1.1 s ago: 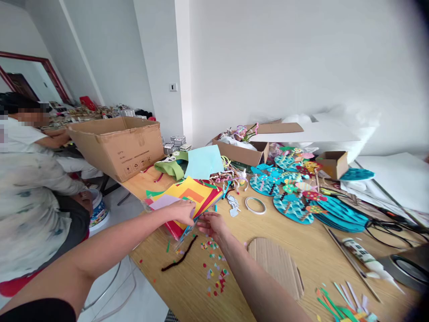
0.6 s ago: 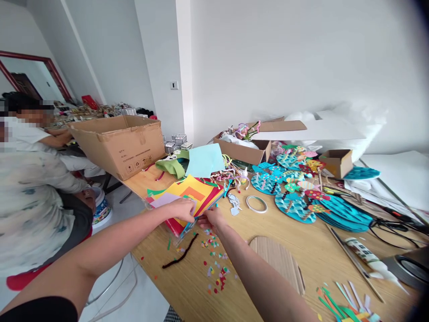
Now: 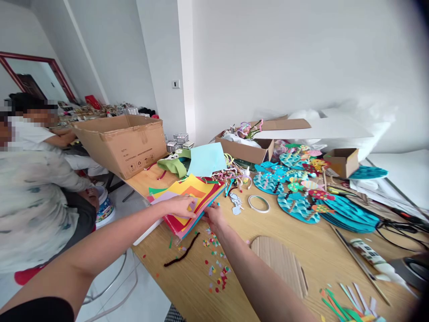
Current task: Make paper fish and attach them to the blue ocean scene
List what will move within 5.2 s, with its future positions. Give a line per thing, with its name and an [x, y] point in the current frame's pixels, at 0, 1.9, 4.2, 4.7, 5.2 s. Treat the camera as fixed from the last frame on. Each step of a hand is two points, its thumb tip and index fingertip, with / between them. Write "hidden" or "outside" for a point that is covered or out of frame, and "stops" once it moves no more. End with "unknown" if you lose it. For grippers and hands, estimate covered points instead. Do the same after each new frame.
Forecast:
large blue paper sheet: [204, 209] [203, 200] hidden hidden outside
stack of colored paper sheets: [187, 199] [183, 191] [182, 202] stops
left hand: [196, 217]/[195, 205] [198, 205]/[196, 201] [196, 219]/[200, 211] unknown

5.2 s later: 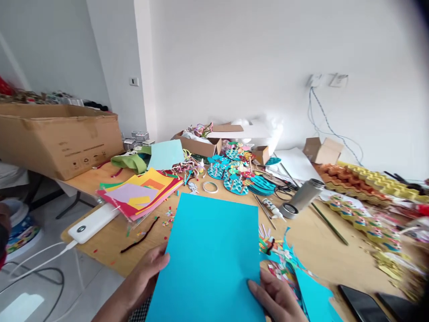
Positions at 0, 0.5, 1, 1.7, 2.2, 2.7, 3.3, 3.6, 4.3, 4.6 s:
large blue paper sheet: [211, 261] [178, 255] [180, 250] [210, 234] [217, 243] [216, 241] [216, 238] [215, 245] [223, 243] [223, 243]
round cardboard cutout: [217, 225] [217, 225] [224, 225] [265, 190] [237, 207] [222, 209] [228, 210] stops
red-handled scissors: [252, 284] [252, 284] [252, 284] [252, 284] [252, 284] [252, 284] [260, 304] [283, 265] [266, 232] [266, 232]
left hand: [172, 249]/[185, 246] [154, 243]/[153, 236] [157, 245]/[156, 242] [197, 212]/[194, 211] [209, 212]/[206, 214] [201, 215]/[198, 202] [197, 217]/[199, 202] [198, 219]/[201, 204] [203, 219]/[204, 209] [219, 236]/[227, 229]
right hand: [250, 280]/[247, 283] [278, 257]/[270, 270] [220, 237]/[222, 209] [275, 185]/[280, 180] [246, 201]/[246, 198] [236, 214]/[236, 208] outside [297, 282]/[296, 287] [273, 218]/[277, 221] [272, 209]/[276, 211]

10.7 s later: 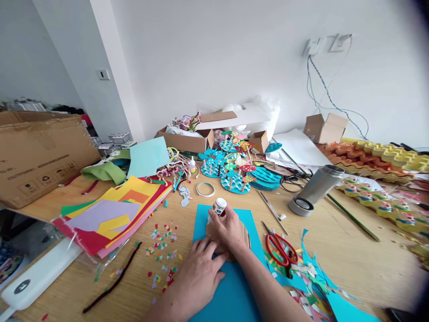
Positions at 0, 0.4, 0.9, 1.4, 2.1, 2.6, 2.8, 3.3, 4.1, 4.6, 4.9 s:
white glue bottle: [219, 207] [217, 208] [214, 209] [215, 211] [215, 215] [218, 221] [216, 220] [217, 223] [223, 226] [221, 227] [223, 231]
left hand: [226, 274]/[235, 255] [226, 275]/[234, 254] [225, 274]/[232, 259] [222, 274]/[228, 262] [221, 272]/[223, 268] [220, 269]/[217, 274] [220, 269]/[217, 276] [220, 270]/[216, 276] [198, 247]/[204, 250] stops
right hand: [212, 209]/[215, 212] [210, 211]/[213, 212] [208, 214]/[212, 217] [208, 216]/[212, 217] [208, 220]/[212, 223] [209, 226]/[213, 227] [210, 225]/[214, 227] [209, 229]/[215, 232] [213, 230]/[217, 230] [212, 233]/[216, 234] [214, 236]/[217, 232]

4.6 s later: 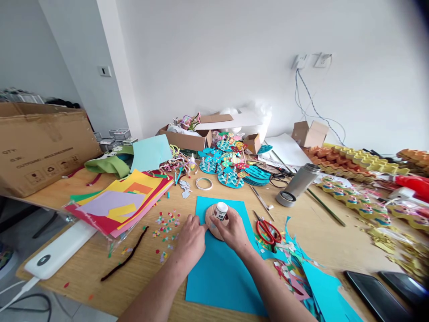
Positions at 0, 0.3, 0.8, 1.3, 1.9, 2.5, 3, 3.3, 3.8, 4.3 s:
white glue bottle: [221, 211] [222, 214] [222, 212] [223, 214] [231, 219] [229, 218] [228, 216] [225, 216] [232, 219] [238, 222]
left hand: [200, 230]/[207, 230] [200, 231]/[207, 232] [200, 231]/[207, 230] [201, 232]/[207, 231] [200, 232]/[208, 227] [201, 232]/[208, 226] [203, 231]/[208, 228] [206, 234]/[213, 233] [207, 235]/[217, 235] [207, 235]/[215, 237]
right hand: [213, 216]/[216, 218] [215, 219]/[216, 216] [214, 216]/[218, 217] [217, 219]/[219, 216] [221, 223]/[223, 220] [223, 223]/[225, 221] [219, 220]/[222, 219] [219, 221]/[220, 218] [224, 224]/[227, 223] [229, 225]/[233, 226]

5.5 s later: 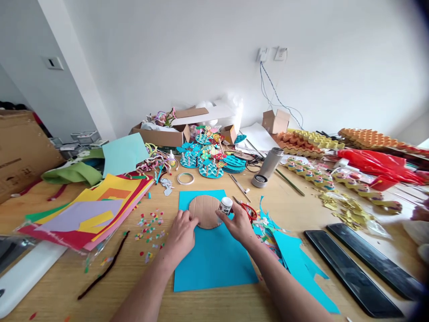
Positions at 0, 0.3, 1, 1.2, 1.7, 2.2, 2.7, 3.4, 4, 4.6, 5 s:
white glue bottle: [225, 207] [224, 207] [222, 207] [228, 204] [227, 206] [230, 201] [230, 201] [234, 199] [231, 196] [233, 195] [232, 198]
left hand: [190, 228]/[199, 226] [189, 228]/[200, 226] [189, 228]/[199, 226] [190, 229]/[200, 226] [190, 228]/[199, 226] [190, 228]/[200, 225] [211, 221]/[217, 221] stops
right hand: [218, 210]/[221, 213] [218, 210]/[221, 213] [216, 211]/[220, 213] [220, 209]/[224, 211] [221, 208]/[224, 211] [222, 205]/[226, 207] [224, 203]/[227, 206] [227, 201]/[230, 205] [225, 198]/[228, 202] [225, 197]/[229, 200] [224, 201]/[227, 203]

